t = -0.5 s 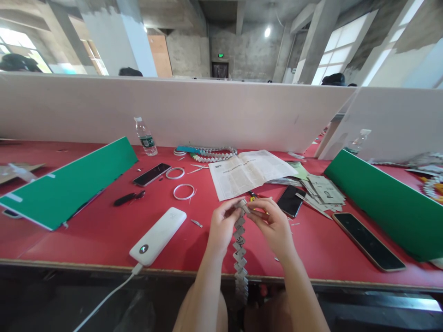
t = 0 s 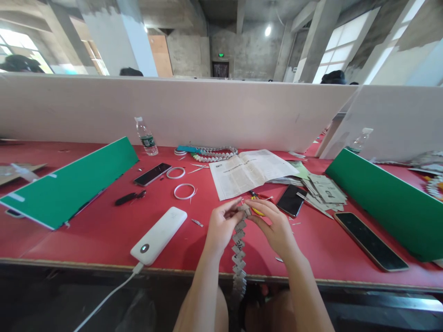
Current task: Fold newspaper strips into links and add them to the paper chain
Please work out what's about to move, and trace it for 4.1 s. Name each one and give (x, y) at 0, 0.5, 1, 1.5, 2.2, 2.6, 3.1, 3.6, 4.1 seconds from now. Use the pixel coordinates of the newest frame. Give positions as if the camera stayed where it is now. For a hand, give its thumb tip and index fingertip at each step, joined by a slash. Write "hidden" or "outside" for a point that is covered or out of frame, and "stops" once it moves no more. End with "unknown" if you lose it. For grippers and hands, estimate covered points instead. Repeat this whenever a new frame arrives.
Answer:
zigzag newspaper chain: (239, 251) (238, 250) (241, 251) (244, 252) (253, 253) (246, 249) (244, 248) (247, 248) (242, 254)
left hand: (246, 212)/(244, 198) (247, 209)/(241, 196) (253, 212)/(245, 196) (257, 212)/(251, 196) (252, 206)/(257, 211) (243, 203)/(247, 213) (241, 203)/(245, 208) (246, 205)/(251, 203) (227, 195)/(225, 198)
right hand: (251, 215)/(244, 202) (255, 213)/(247, 203) (259, 209)/(251, 203) (255, 207)/(253, 206) (251, 216)/(251, 217) (246, 208)/(248, 220) (244, 208)/(236, 215) (251, 204)/(242, 224) (258, 203)/(253, 198)

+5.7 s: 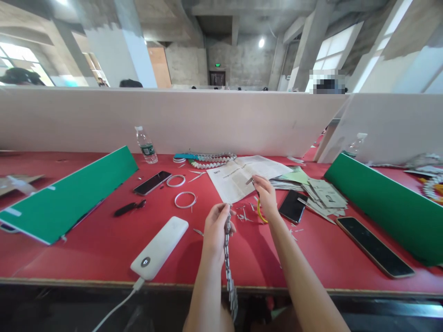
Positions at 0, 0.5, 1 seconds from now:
small folded newspaper strip: (250, 181) (233, 199) (229, 198)
right hand: (258, 184)/(251, 176) (234, 201)/(226, 194) (235, 200)/(228, 187)

